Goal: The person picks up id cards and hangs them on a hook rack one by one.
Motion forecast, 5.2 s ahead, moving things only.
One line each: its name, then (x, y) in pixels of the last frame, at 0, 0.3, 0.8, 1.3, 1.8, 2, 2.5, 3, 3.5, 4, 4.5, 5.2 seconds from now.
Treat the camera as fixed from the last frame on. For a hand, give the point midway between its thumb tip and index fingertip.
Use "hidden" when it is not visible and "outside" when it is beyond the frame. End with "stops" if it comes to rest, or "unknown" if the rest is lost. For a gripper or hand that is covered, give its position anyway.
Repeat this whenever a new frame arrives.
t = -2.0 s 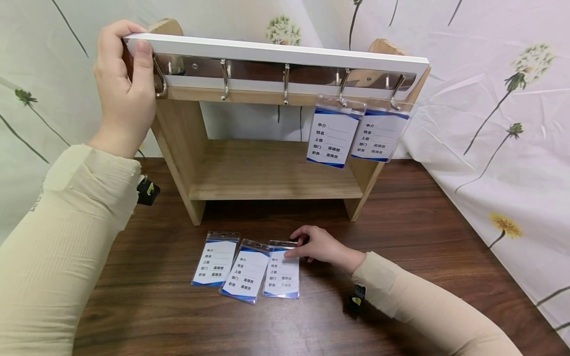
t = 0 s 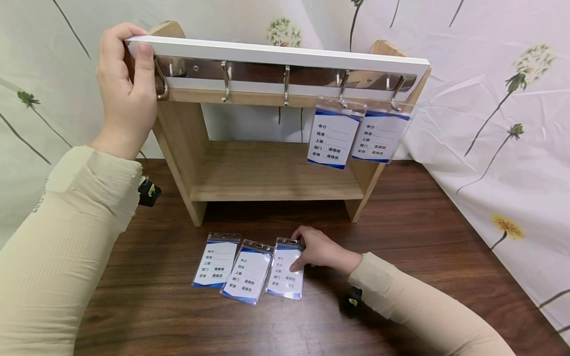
blue and white ID card: (286, 270) (291, 263) (296, 260) (297, 254) (296, 245) (295, 239) (294, 223) (295, 205) (295, 179) (292, 163) (284, 141) (280, 134)
right hand: (280, 254) (282, 249) (287, 240) (289, 231) (287, 219) (286, 213) (287, 197) (289, 178) (293, 153) (290, 135) (285, 110) (279, 102)

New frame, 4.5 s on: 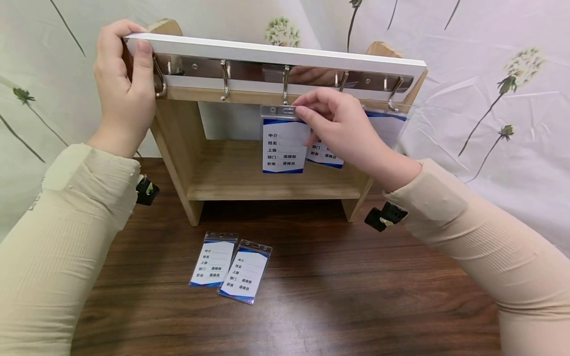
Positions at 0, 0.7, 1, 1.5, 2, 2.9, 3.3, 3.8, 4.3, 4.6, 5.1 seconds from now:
right hand: (284, 110) (278, 102) stops

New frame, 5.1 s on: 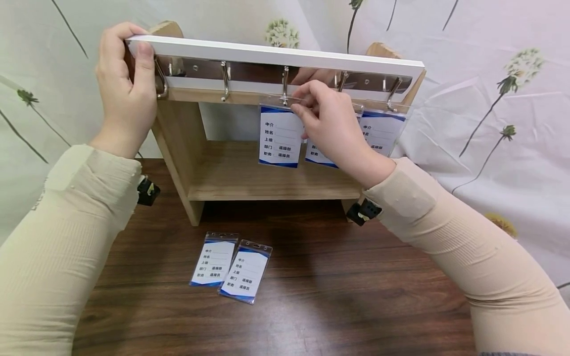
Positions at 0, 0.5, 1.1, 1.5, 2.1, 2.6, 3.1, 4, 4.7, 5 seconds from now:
right hand: (280, 103) (288, 99) (301, 115) (301, 138) (298, 164) (286, 182) (273, 195) (246, 226) (241, 242) (240, 247)

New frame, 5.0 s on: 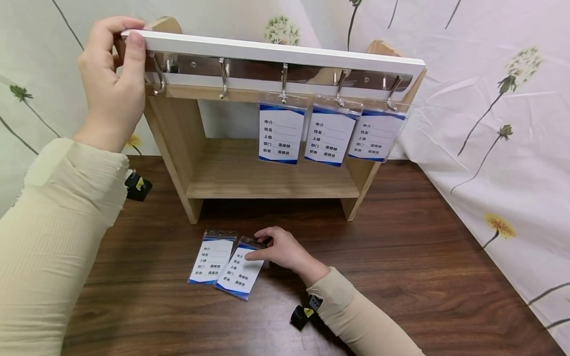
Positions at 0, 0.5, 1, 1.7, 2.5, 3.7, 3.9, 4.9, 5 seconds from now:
blue and white ID card: (241, 269) (244, 267) (244, 267) (245, 268) (253, 261) (254, 237) (253, 233) (245, 195) (244, 191)
right hand: (238, 246) (240, 246) (241, 251) (245, 255) (247, 242) (243, 211) (242, 205) (237, 163) (236, 159)

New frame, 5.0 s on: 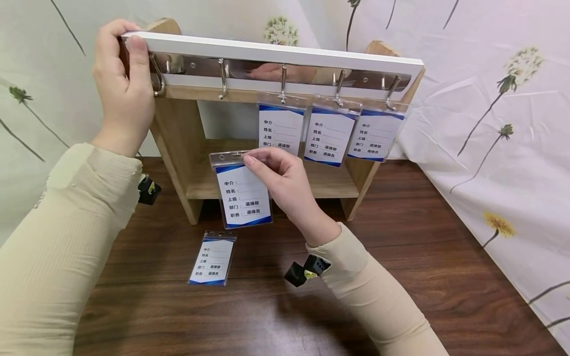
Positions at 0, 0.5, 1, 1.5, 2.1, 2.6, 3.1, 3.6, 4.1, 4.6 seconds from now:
blue and white ID card: (242, 191) (237, 169) (229, 146) (226, 139) (227, 135) (230, 135) (233, 134) (230, 134) stops
right hand: (235, 159) (230, 136) (221, 116) (217, 105) (216, 101) (215, 93) (220, 93) (218, 92) (220, 102) (220, 137)

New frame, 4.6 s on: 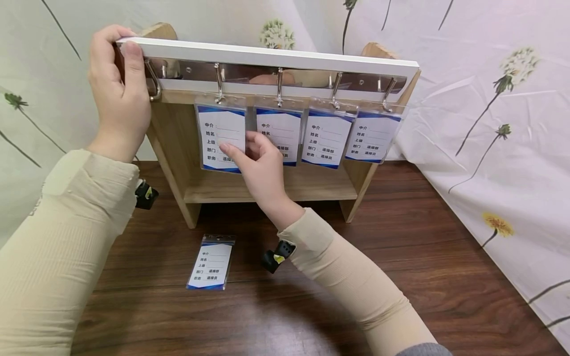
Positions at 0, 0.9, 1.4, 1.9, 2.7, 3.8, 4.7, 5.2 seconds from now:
right hand: (216, 140) (227, 164) (228, 183) (222, 207) (213, 237) (215, 246) stops

